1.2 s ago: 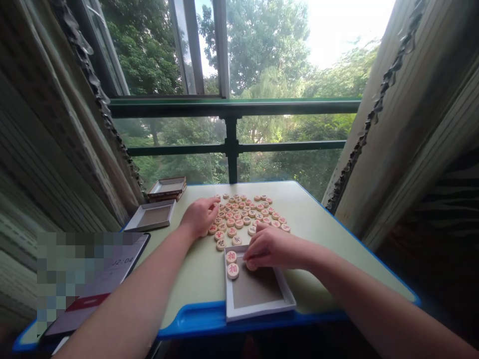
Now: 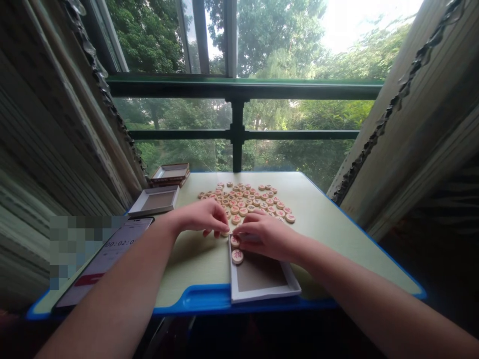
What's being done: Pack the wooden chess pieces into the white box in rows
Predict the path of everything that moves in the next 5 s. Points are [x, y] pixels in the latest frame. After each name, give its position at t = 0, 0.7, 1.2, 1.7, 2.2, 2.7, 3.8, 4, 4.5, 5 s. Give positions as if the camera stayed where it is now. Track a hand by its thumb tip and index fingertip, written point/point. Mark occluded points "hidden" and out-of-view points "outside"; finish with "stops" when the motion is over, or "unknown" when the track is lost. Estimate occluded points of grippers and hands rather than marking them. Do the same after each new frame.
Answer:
round wooden chess piece: hidden hidden hidden hidden hidden [256, 204] [251, 239] [244, 251] [241, 256] [241, 257]
left hand: [230, 230]/[227, 232] [229, 237]/[223, 240] [228, 245]/[224, 245] [232, 234]/[229, 237] [240, 205]/[238, 202] [255, 210]/[254, 201] [244, 207]/[246, 206] stops
right hand: [238, 246]/[233, 238] [245, 237]/[238, 231] [256, 218]/[257, 221] [289, 199]/[286, 200] [280, 206]/[284, 208] [258, 212]/[259, 201] [255, 247]/[250, 235] [249, 264]/[245, 247] [246, 265]/[241, 252] [245, 265]/[242, 257]

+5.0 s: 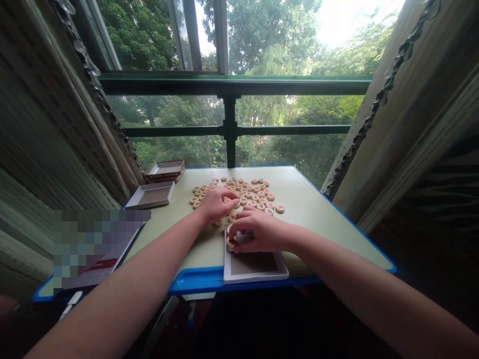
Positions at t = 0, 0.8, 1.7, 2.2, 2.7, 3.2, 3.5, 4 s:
round wooden chess piece: hidden hidden [254, 218] [249, 238] [246, 257] [238, 256] [235, 255] [232, 256]
left hand: [238, 199]/[239, 200] [228, 206]/[237, 206] [229, 203]/[234, 202] [237, 206]/[240, 208] stops
right hand: [235, 249]/[232, 242] [268, 195]/[269, 194] [253, 221]/[252, 214] [250, 239]/[247, 235] [250, 261]/[245, 250] [245, 258]/[243, 251] [242, 254]/[243, 248] [240, 256]/[246, 250]

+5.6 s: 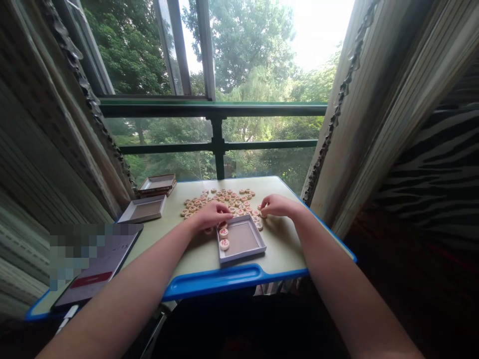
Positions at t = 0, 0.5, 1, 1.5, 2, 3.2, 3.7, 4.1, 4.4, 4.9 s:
round wooden chess piece: hidden hidden hidden [255, 209] [223, 232] [222, 239] stops
left hand: [235, 217]/[232, 221] [228, 206]/[227, 210] [227, 200]/[226, 203] [220, 204]/[221, 210] [211, 206]/[210, 214] [207, 195]/[208, 202] [219, 212]/[214, 219] [219, 218]/[217, 222] stops
right hand: [264, 214]/[261, 212] [255, 209]/[254, 207] [258, 206]/[250, 205] [252, 208]/[253, 206] [227, 236]/[228, 228] [225, 247]/[226, 239] [248, 202]/[247, 203] [245, 206]/[247, 208] stops

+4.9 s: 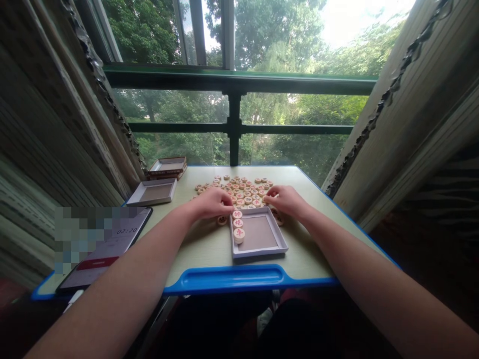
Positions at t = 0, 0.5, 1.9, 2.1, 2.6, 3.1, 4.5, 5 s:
round wooden chess piece: hidden [257, 207] [252, 231] [247, 234] [242, 238] [238, 241] stops
left hand: [233, 210]/[231, 213] [232, 209]/[229, 212] [230, 205]/[227, 210] [231, 205]/[227, 210] [231, 208]/[226, 210] [230, 208]/[225, 210] [228, 201]/[227, 204] [226, 198]/[229, 199]
right hand: [265, 197]/[266, 198] [256, 206]/[255, 205] [259, 230]/[256, 228] [252, 234]/[253, 232] [248, 237]/[248, 237] [244, 242]/[244, 242] [254, 199]/[252, 201] [270, 193]/[264, 194]

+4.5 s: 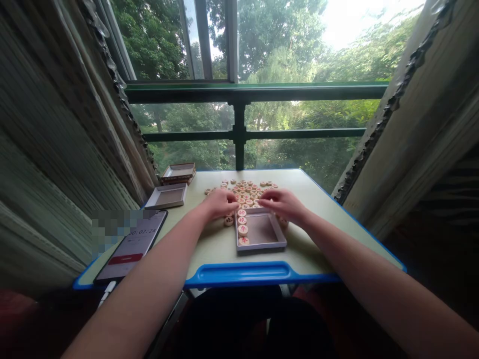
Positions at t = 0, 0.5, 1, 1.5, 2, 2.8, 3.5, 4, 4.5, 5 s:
left hand: [237, 204]/[236, 207] [234, 201]/[237, 202] [234, 200]/[237, 202] [236, 199]/[236, 201] [234, 200]/[235, 202] [232, 203]/[235, 203] [224, 202]/[234, 201] [233, 204]/[234, 205] stops
right hand: [260, 201]/[259, 203] [275, 196]/[269, 196] [271, 201]/[268, 203] [269, 198]/[269, 197] [271, 200]/[270, 202] [286, 200]/[285, 199] [285, 203]/[283, 202] [281, 203]/[282, 202] [275, 199]/[277, 196] [277, 196]/[274, 194]

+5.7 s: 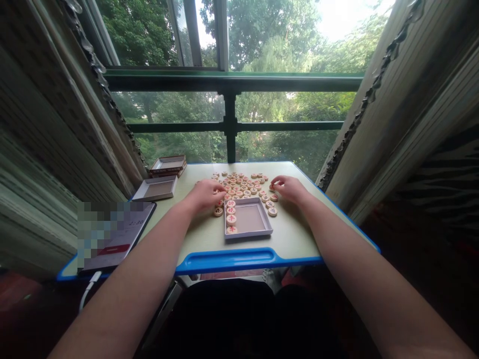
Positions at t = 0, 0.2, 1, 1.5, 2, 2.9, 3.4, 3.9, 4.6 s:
round wooden chess piece: hidden hidden hidden hidden hidden [240, 211] [233, 220] [234, 223] [242, 223]
right hand: [275, 186]/[271, 184] [277, 186]/[272, 186] [279, 192]/[273, 185] [278, 192]/[273, 186] [275, 196]/[271, 194] [241, 213]/[239, 209] [233, 228]/[230, 230] [238, 224]/[232, 228] [245, 223]/[242, 222]

